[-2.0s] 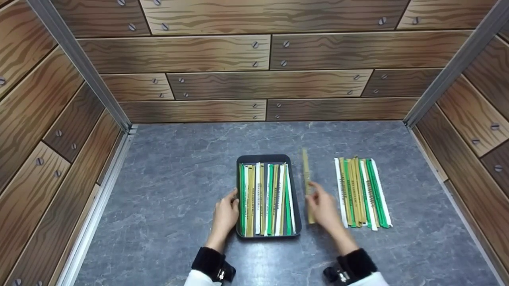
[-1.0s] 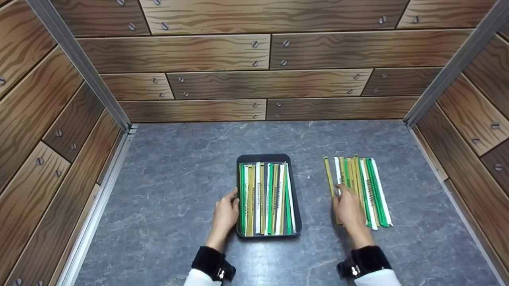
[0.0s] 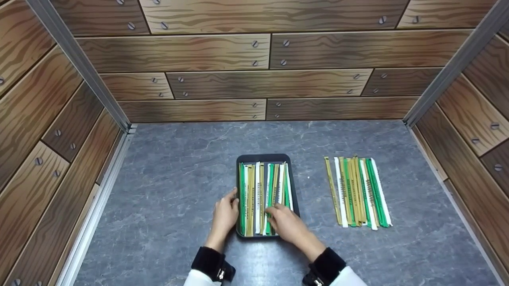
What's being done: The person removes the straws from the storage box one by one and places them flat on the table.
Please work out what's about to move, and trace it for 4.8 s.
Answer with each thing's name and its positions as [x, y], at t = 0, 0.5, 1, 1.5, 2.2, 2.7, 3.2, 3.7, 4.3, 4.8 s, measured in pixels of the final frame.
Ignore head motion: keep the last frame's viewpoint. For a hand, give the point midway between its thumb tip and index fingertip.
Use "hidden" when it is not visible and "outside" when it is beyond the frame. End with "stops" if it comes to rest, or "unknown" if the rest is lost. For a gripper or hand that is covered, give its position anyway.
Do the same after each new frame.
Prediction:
green paper-wrapped straw: [270, 198] [274, 198] [276, 197] [275, 194] [312, 182] [336, 188] stops
right hand: [273, 216] [276, 217] [276, 216] [280, 208] [319, 191] [343, 192] [323, 193] [284, 205] [284, 210] [287, 210]

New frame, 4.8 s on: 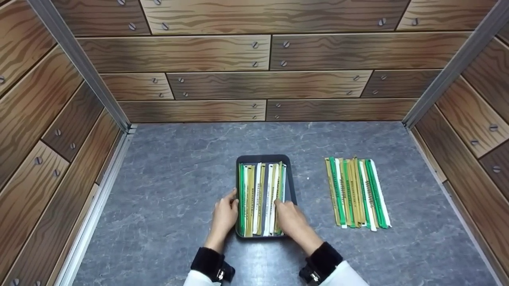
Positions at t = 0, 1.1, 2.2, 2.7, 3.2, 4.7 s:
white paper-wrapped straw: hidden hidden [281, 186] [333, 180] [337, 189] [334, 190]
right hand: [286, 211] [283, 206] [286, 199] [334, 191] [345, 195] [272, 216]

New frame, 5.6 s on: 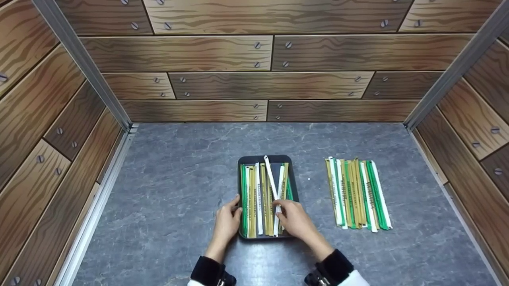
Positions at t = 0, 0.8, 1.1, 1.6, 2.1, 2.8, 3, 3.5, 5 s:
white paper-wrapped straw: [274, 189] [340, 183] [355, 187] [357, 192] stops
gold paper-wrapped straw: [265, 199] [265, 199] [265, 199] [265, 199] [265, 199] [265, 199] [265, 199] [267, 197] [288, 183]
right hand: [281, 209] [345, 196] [360, 200] [363, 204] [363, 204] [276, 212] [270, 215] [274, 217] [297, 198]

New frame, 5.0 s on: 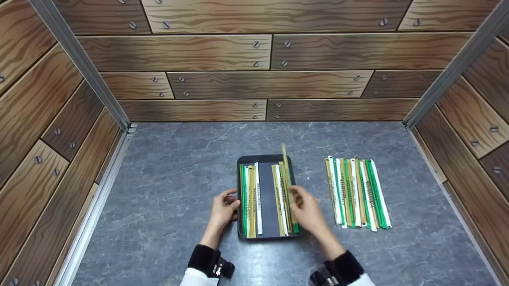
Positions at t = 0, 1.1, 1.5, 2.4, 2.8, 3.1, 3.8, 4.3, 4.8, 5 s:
gold paper-wrapped straw: [288, 183] [343, 188] [343, 190] stops
white paper-wrapped straw: [282, 200] [282, 200] [282, 200] [282, 200] [282, 200] [278, 197] [273, 197] [279, 188] [305, 189] [320, 188]
right hand: [296, 198] [353, 199] [352, 198] [290, 202] [281, 211] [283, 212] [281, 212] [288, 202] [313, 200] [328, 200]

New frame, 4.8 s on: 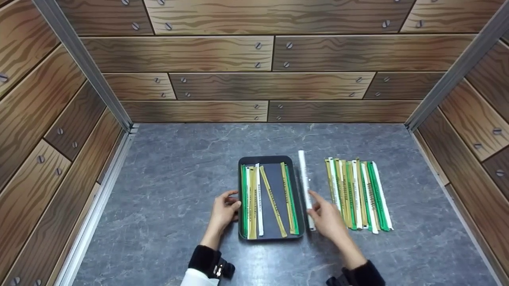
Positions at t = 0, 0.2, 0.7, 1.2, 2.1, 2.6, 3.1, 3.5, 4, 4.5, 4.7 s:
white paper-wrapped straw: [306, 191] [321, 189] [363, 188] [371, 194] stops
gold paper-wrapped straw: [273, 202] [273, 202] [273, 202] [273, 202] [273, 202] [272, 201] [271, 200] [271, 201] [284, 197] [318, 189] [330, 190]
right hand: [314, 202] [330, 201] [372, 201] [381, 201] [280, 209] [279, 212] [283, 210] [281, 210] [292, 204] [325, 198] [336, 198]

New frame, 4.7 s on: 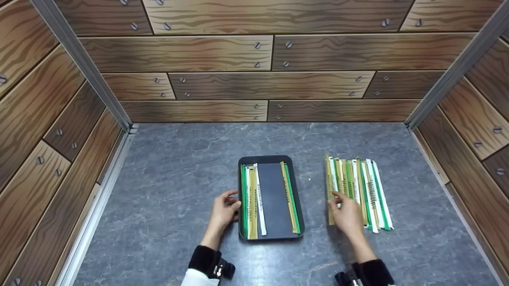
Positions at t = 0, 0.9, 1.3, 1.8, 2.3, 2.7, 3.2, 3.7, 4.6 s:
gold paper-wrapped straw: [330, 189] [354, 191] [349, 191] stops
green paper-wrapped straw: [245, 201] [245, 201] [245, 201] [245, 201] [245, 201] [255, 199] [260, 199] [260, 200] [285, 187]
right hand: [336, 198] [362, 197] [345, 195] [280, 210] [254, 223] [263, 222] [270, 222] [273, 217] [301, 208]

